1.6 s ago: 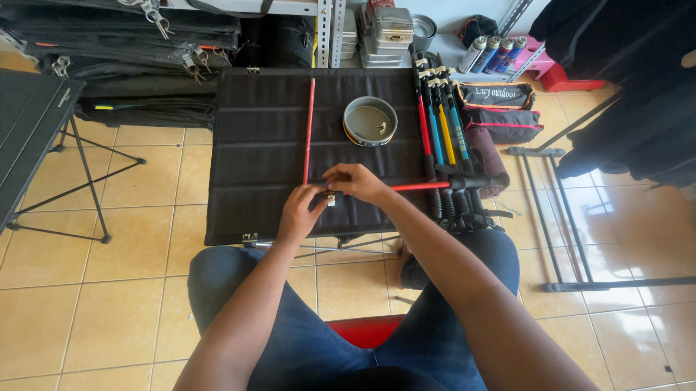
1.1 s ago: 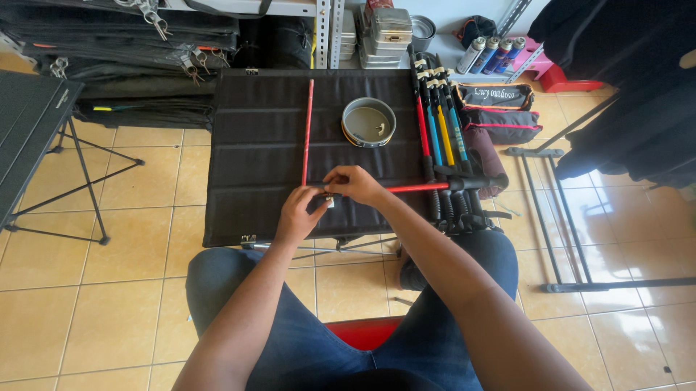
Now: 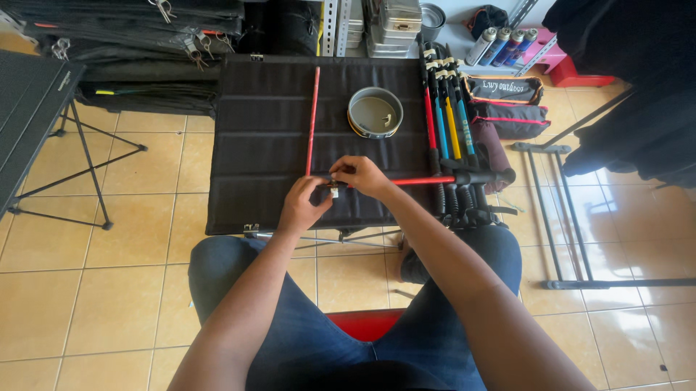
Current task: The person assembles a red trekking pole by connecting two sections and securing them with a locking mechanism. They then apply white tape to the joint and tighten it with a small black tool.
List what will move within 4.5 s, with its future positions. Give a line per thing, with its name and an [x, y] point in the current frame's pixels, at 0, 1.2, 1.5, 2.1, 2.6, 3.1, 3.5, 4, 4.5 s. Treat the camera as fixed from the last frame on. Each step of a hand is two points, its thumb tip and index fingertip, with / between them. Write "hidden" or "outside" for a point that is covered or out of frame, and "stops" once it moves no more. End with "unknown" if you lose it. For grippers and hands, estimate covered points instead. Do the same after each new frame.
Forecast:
left hand: [335, 192]/[329, 183] [325, 189]/[330, 180] [325, 189]/[327, 181] [323, 188]/[319, 170] [328, 189]/[328, 181] stops
right hand: [332, 176]/[330, 170] [334, 194]/[339, 178] [333, 202]/[336, 178] [332, 175]/[330, 175] [331, 176]/[331, 178] [332, 176]/[331, 174] [334, 176]/[334, 176] [331, 178]/[332, 177] [330, 180]/[328, 173]

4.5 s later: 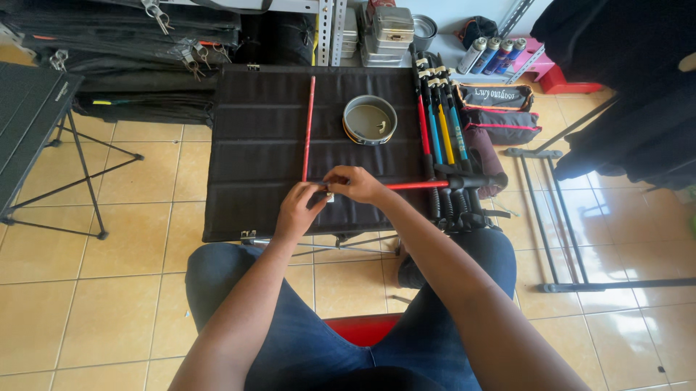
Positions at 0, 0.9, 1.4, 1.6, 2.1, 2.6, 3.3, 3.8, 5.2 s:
thin red lower pole section: [308, 142] [308, 142] [308, 142] [308, 142] [308, 142] [308, 142] [308, 142] [308, 142] [335, 164]
left hand: [329, 197]/[326, 188] [319, 194]/[326, 184] [322, 193]/[324, 183] [322, 193]/[324, 183] [324, 194]/[325, 183] [324, 192]/[326, 184] [320, 194]/[321, 183] [325, 193]/[327, 182] [287, 185]/[297, 173]
right hand: [327, 187]/[325, 179] [327, 210]/[331, 187] [325, 202]/[331, 186] [325, 199]/[331, 187] [327, 192]/[331, 186] [326, 189]/[332, 186] [337, 195]/[335, 181] [347, 193]/[345, 182] [367, 162]/[368, 154]

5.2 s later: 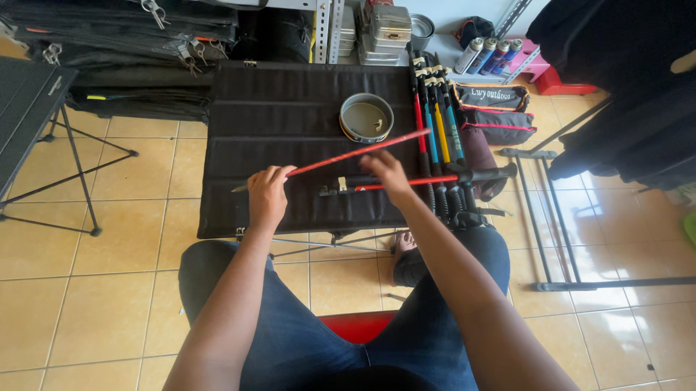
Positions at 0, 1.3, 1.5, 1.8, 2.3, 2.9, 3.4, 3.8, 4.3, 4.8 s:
red trekking pole with black handle: [415, 181] [416, 181] [416, 183] [424, 172] [436, 175] [435, 175] [438, 178] [434, 182] [432, 181] [448, 182]
thin red lower pole section: [332, 161] [251, 184] [250, 185] [239, 182] [238, 182] [237, 178] [241, 178] [251, 183] [280, 185] [298, 178]
left hand: [283, 180]/[294, 169] [287, 179]/[293, 167] [287, 180]/[295, 166] [279, 178]/[286, 166] [280, 179]/[286, 171] [281, 180]/[289, 173] [288, 183]/[297, 175] [300, 187]/[306, 181] [302, 192]/[301, 169] [283, 183]/[283, 174]
right hand: [363, 159]/[364, 151] [352, 193]/[350, 172] [348, 199]/[347, 188] [358, 178]/[356, 168] [373, 176]/[371, 164] [373, 181]/[370, 168] [373, 185]/[369, 172] [369, 189]/[365, 176] [364, 191]/[361, 177] [381, 188]/[378, 176]

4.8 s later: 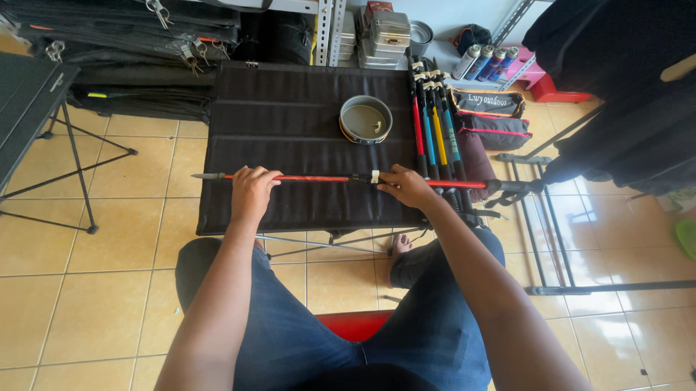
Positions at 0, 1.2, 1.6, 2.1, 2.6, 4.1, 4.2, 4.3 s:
red trekking pole with black handle: [444, 184] [433, 184] [434, 182] [433, 183] [420, 186] [409, 185] stops
thin red lower pole section: [296, 178] [304, 180] [307, 183] [308, 185] [308, 186] [300, 186] stops
left hand: [281, 182]/[281, 174] [279, 178]/[278, 175] [281, 180]/[281, 178] [283, 180]/[283, 181] [300, 186]/[298, 181] [309, 190]/[306, 182] stops
right hand: [378, 189]/[375, 177] [365, 190]/[365, 179] [366, 188]/[366, 179] [364, 190]/[363, 181] [347, 193]/[347, 184] stops

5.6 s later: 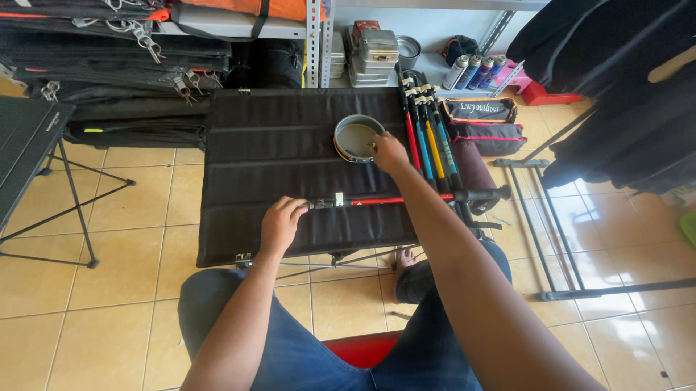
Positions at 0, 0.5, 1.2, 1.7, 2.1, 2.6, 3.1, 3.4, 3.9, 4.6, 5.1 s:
small white locking lever: [372, 144] [365, 143] [327, 198] [326, 209] [330, 206] [320, 210] [319, 213] [317, 212] [318, 216] stops
left hand: [307, 208]/[307, 202] [307, 209]/[309, 201] [315, 212]/[312, 205] [314, 213]/[313, 207] [315, 214]/[311, 209] [315, 213]/[311, 210] [315, 213]/[313, 209] [316, 213]/[314, 209] [317, 212]/[315, 208] [321, 218]/[315, 207] [319, 220]/[315, 209]
right hand: [370, 149]/[371, 144] [369, 149]/[372, 148] [334, 206]/[335, 200] [328, 213]/[330, 208] [329, 209]/[327, 203] [322, 210]/[322, 208] [323, 215]/[323, 212] [325, 216]/[327, 214] [323, 221]/[326, 222] [324, 221]/[325, 221] [328, 215]/[333, 210]

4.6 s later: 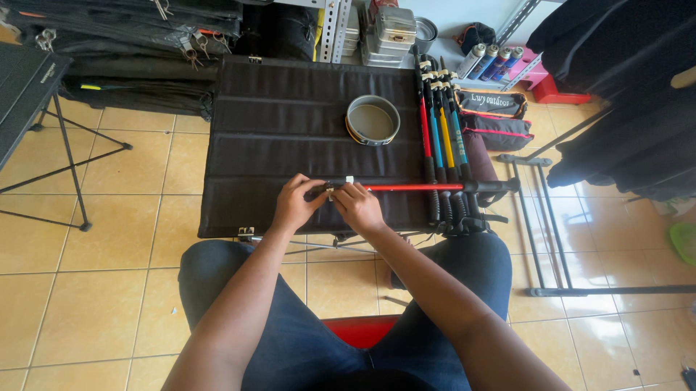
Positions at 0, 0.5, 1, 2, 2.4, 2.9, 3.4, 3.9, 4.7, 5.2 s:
round gray metal pot: [372, 121] [372, 121] [372, 119] [375, 145] stops
small dark screw: hidden hidden hidden hidden hidden [371, 148] [336, 168] [328, 182] stops
right hand: [334, 198]/[335, 197] [338, 192]/[344, 187] [375, 149]/[375, 143] [357, 152]/[368, 132] [364, 166]/[362, 163] [369, 150]/[370, 147] [334, 166]/[334, 158] [329, 181]/[327, 176] stops

